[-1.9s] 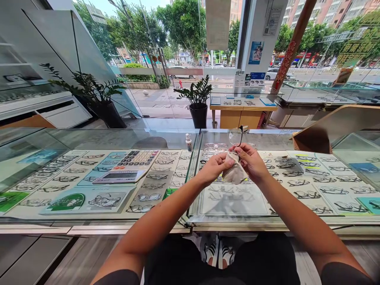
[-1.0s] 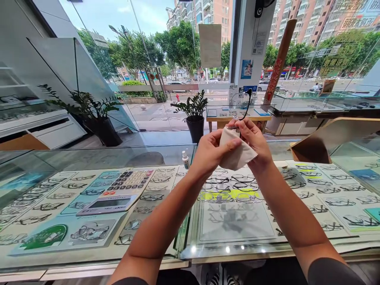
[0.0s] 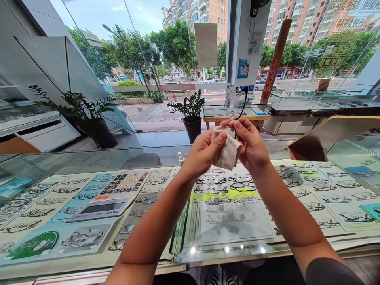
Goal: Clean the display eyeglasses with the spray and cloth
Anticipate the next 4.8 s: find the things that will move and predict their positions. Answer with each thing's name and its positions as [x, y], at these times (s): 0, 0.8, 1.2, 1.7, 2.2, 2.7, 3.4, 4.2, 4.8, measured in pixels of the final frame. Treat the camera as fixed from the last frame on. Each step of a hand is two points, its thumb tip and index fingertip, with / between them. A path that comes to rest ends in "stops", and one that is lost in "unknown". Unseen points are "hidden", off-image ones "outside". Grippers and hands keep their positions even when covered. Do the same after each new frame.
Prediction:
black half-rim eyeglasses: [236, 115] [232, 121] [224, 139] [223, 138] [220, 140] [222, 140] [223, 141] [223, 141] [227, 140]
beige cleaning cloth: [226, 148] [217, 141] [206, 135] [206, 133] [207, 135] [210, 137] [212, 137] [214, 137] [209, 140]
left hand: [230, 133]/[234, 137] [213, 121]/[220, 134] [200, 116]/[206, 128] [202, 114]/[209, 124] [205, 115]/[208, 126] [216, 127]/[213, 128] [224, 133]/[216, 133] [221, 129]/[215, 132] [222, 141]/[218, 138]
right hand: [234, 121]/[234, 127] [232, 126]/[234, 130] [221, 142]/[222, 146] [220, 138]/[224, 143] [216, 140]/[221, 146] [220, 142]/[223, 145] [220, 144]/[217, 142] [220, 146]/[219, 146] [225, 139]/[232, 145]

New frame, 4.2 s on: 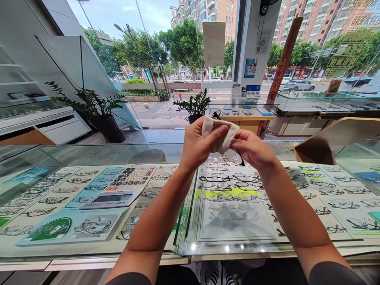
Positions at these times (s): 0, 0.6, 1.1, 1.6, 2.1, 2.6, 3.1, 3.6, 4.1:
black half-rim eyeglasses: [230, 139] [234, 138] [231, 141] [242, 130] [237, 133] [231, 124] [227, 116] [223, 112] [223, 112]
beige cleaning cloth: [220, 134] [215, 137] [218, 132] [198, 126] [210, 136] [199, 130] [189, 126] [186, 125] [186, 125]
left hand: [228, 126]/[222, 130] [229, 138]/[224, 135] [221, 120]/[222, 130] [208, 121]/[205, 126] [233, 143]/[227, 109] [226, 135]/[211, 104] [219, 125]/[196, 104] [212, 121]/[192, 102] [213, 121]/[193, 104]
right hand: [226, 143]/[225, 144] [232, 136]/[238, 143] [231, 138]/[234, 145] [243, 130]/[244, 136] [240, 134]/[238, 143] [252, 122]/[247, 120] [254, 123]/[252, 110] [257, 120]/[256, 107] [259, 117]/[255, 109]

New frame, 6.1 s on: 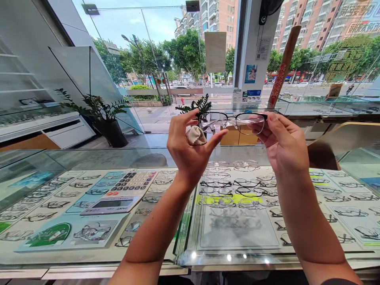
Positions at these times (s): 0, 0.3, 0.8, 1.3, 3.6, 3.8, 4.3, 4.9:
black half-rim eyeglasses: [232, 122] [232, 122] [233, 121] [232, 122] [227, 120] [226, 120] [226, 121] [228, 129]
beige cleaning cloth: [196, 135] [195, 135] [194, 136] [191, 136] [186, 134] [187, 136] [186, 129] [218, 151]
left hand: [226, 134]/[200, 113] [227, 133]/[199, 111] [225, 131]/[198, 111] [224, 131]/[197, 115] [217, 128]/[192, 108] [220, 132]/[188, 110] [213, 124]/[195, 109] [224, 128]/[229, 136]
right hand: [269, 114]/[261, 115] [268, 115]/[264, 115] [269, 114]/[264, 115] [267, 115]/[261, 116] [265, 117]/[260, 118] [264, 117]/[257, 117] [269, 122]/[262, 118] [239, 142]/[238, 137]

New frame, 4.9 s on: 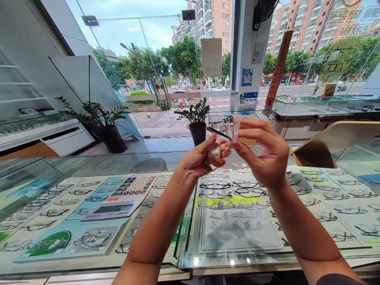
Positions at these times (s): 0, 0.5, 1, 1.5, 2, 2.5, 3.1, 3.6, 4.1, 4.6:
black half-rim eyeglasses: [223, 131] [225, 132] [235, 121] [231, 129] [219, 130] [215, 142] [213, 178] [217, 165] [245, 161] [255, 160]
beige cleaning cloth: [214, 153] [216, 156] [210, 147] [210, 145] [203, 136] [203, 144] [210, 157] [204, 144] [203, 168] [205, 169]
left hand: [219, 131]/[224, 138] [225, 139]/[228, 148] [221, 129]/[221, 136] [233, 141]/[229, 142] [219, 132]/[216, 140] [217, 135]/[213, 142] [224, 166]/[217, 172] [219, 145]/[212, 154] [210, 164]/[206, 170] [209, 166]/[206, 173]
right hand: [233, 144]/[231, 139] [233, 147]/[230, 145] [237, 138]/[237, 138] [231, 140]/[229, 139] [223, 152]/[217, 147] [243, 138]/[237, 142] [224, 174]/[222, 174] [228, 163]/[227, 166] [244, 161]/[247, 161] [255, 159]/[255, 159]

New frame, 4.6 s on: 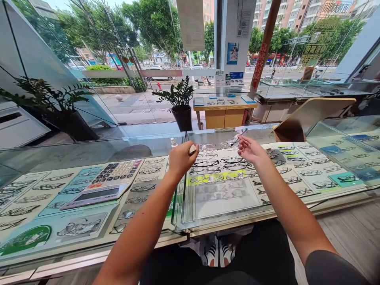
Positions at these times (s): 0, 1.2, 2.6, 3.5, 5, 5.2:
beige cleaning cloth: [192, 149] [194, 149] [194, 151] [201, 161] [192, 157] [190, 150]
thin round wire-frame eyeglasses: hidden [228, 149] [224, 142] [221, 144] [214, 149] [219, 159]
left hand: [197, 146]/[193, 153] [198, 147]/[194, 154] [198, 148]/[197, 152] [213, 162]/[216, 164] [207, 152]/[207, 151] [196, 146]/[199, 144]
right hand: [240, 137]/[240, 138] [233, 148]/[235, 148] [230, 142]/[226, 142] [228, 141]/[219, 139] [216, 151]/[219, 153] [220, 160]/[221, 160]

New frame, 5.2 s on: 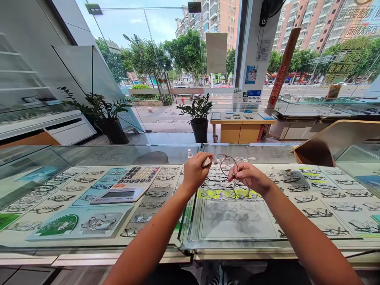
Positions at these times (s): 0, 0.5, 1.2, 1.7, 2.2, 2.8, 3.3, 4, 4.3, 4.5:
beige cleaning cloth: [205, 162] [183, 150] hidden hidden [182, 171] [182, 171] [182, 171] hidden hidden hidden
thin round wire-frame eyeglasses: [234, 175] [248, 164] [245, 159] [242, 157] [236, 162] [227, 168] [235, 161] stops
small spray bottle: [190, 155] [190, 155] [190, 155] [189, 152] [206, 163] [214, 167] [222, 172] [190, 156] stops
left hand: [211, 159]/[214, 157] [185, 148]/[188, 145] [198, 160]/[185, 148] [196, 152]/[195, 150] [201, 147]/[211, 167] [219, 160]/[217, 171] [227, 169]/[221, 176] [194, 160]/[191, 156] stops
right hand: [235, 176]/[236, 177] [250, 168]/[252, 170] [253, 165]/[252, 166] [244, 160]/[246, 161] [235, 163]/[238, 164] [226, 170]/[230, 173] [233, 162]/[236, 166] stops

